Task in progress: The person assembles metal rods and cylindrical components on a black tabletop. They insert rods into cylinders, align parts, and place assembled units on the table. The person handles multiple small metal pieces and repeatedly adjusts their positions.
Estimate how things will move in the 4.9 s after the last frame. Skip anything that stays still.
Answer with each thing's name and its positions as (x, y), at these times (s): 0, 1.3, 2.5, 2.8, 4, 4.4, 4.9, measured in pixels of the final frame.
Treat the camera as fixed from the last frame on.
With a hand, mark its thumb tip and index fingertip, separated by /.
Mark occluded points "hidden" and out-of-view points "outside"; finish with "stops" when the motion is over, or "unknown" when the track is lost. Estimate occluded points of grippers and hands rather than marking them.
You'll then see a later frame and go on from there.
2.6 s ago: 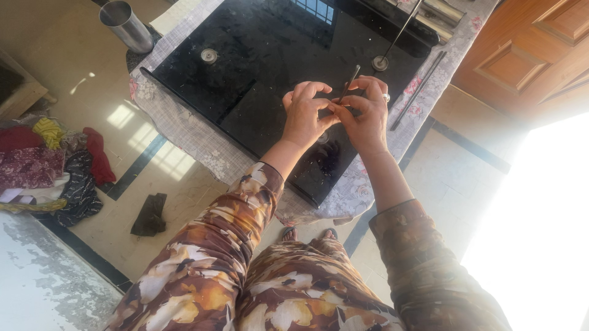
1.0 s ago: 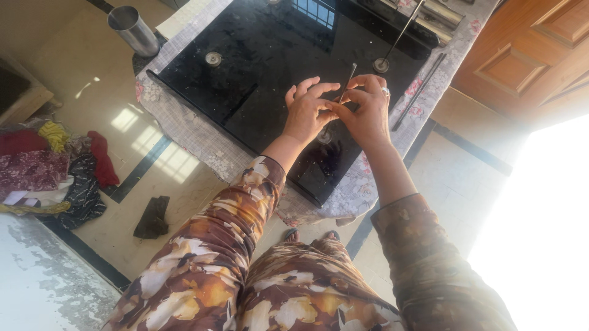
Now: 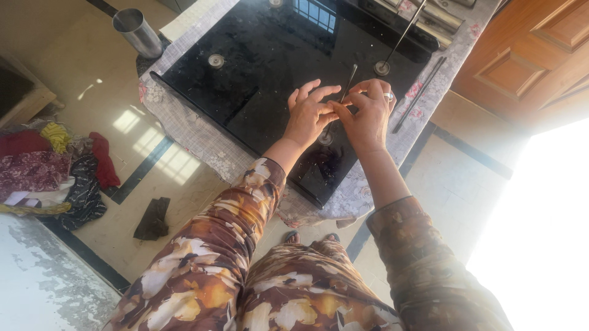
right hand: (333, 107)/(344, 107) (332, 104)/(342, 105) (334, 109)/(339, 105) (335, 104)/(339, 103) (333, 103)/(342, 107) (333, 98)/(344, 106) (336, 91)/(344, 100)

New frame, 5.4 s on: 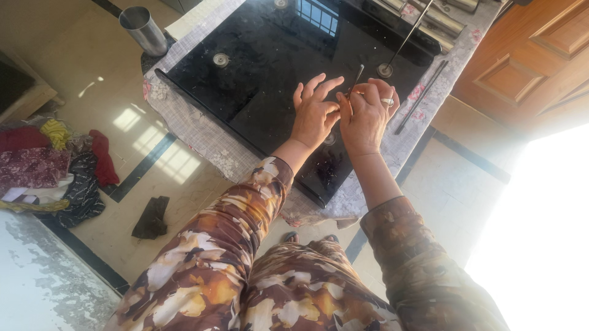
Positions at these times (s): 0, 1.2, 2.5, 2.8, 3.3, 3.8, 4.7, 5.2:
thin metal rod: (350, 94) (348, 98) (348, 98) (356, 111) stops
thin metal rod: (421, 97) (421, 97) (421, 97) (421, 97) (421, 97) (421, 97) (421, 97) (432, 100)
left hand: (340, 117)/(339, 116) (342, 120)/(338, 120) (339, 124)/(338, 120) (335, 126)/(331, 90) (370, 115)/(349, 84) (454, 111)/(455, 98) (450, 111)/(447, 108) (445, 113)/(443, 108)
right hand: (338, 96)/(347, 101) (338, 108)/(345, 108) (338, 112)/(345, 107) (340, 121)/(355, 96) (396, 121)/(411, 97) (461, 114)/(470, 95) (454, 111)/(457, 101) (457, 112)/(457, 101)

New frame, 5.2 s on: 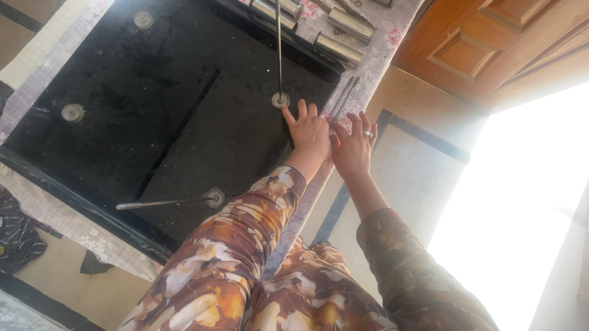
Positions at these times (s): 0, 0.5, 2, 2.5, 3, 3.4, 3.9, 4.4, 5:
thin metal rod: (341, 104) (339, 106) (237, 115) (138, 97) (110, 52) (133, 49) (154, 65) (157, 69) (157, 78)
left hand: (322, 142)/(320, 135) (321, 134)/(313, 131) outside outside outside outside (28, 84)/(23, 80) (33, 88)/(23, 84) (45, 92)/(41, 88)
right hand: (334, 139)/(333, 126) (338, 132)/(340, 121) outside outside outside outside outside outside outside

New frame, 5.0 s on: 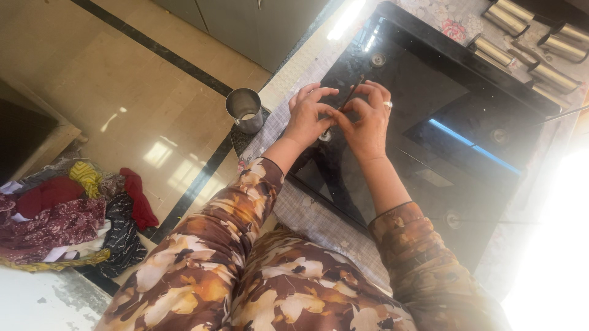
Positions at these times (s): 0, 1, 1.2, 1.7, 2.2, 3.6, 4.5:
thin metal rod: (342, 107) (345, 95) (345, 96) (345, 96) (343, 95) (347, 94) (342, 101)
right hand: (332, 113)/(346, 112) (334, 108)/(341, 104) (336, 108)/(337, 99) (334, 107)/(338, 102) (333, 110)/(336, 100) (334, 108)/(339, 103) (333, 110)/(339, 104)

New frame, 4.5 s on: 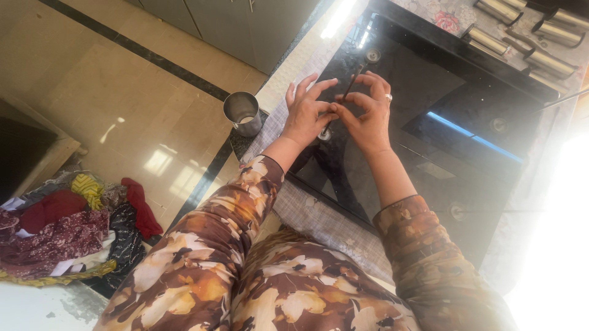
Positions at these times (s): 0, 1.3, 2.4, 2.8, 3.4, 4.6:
right hand: (334, 109)/(341, 102) (336, 110)/(341, 106) (339, 108)/(344, 106) (335, 111)/(342, 104) (334, 114)/(340, 105) (336, 113)/(345, 120)

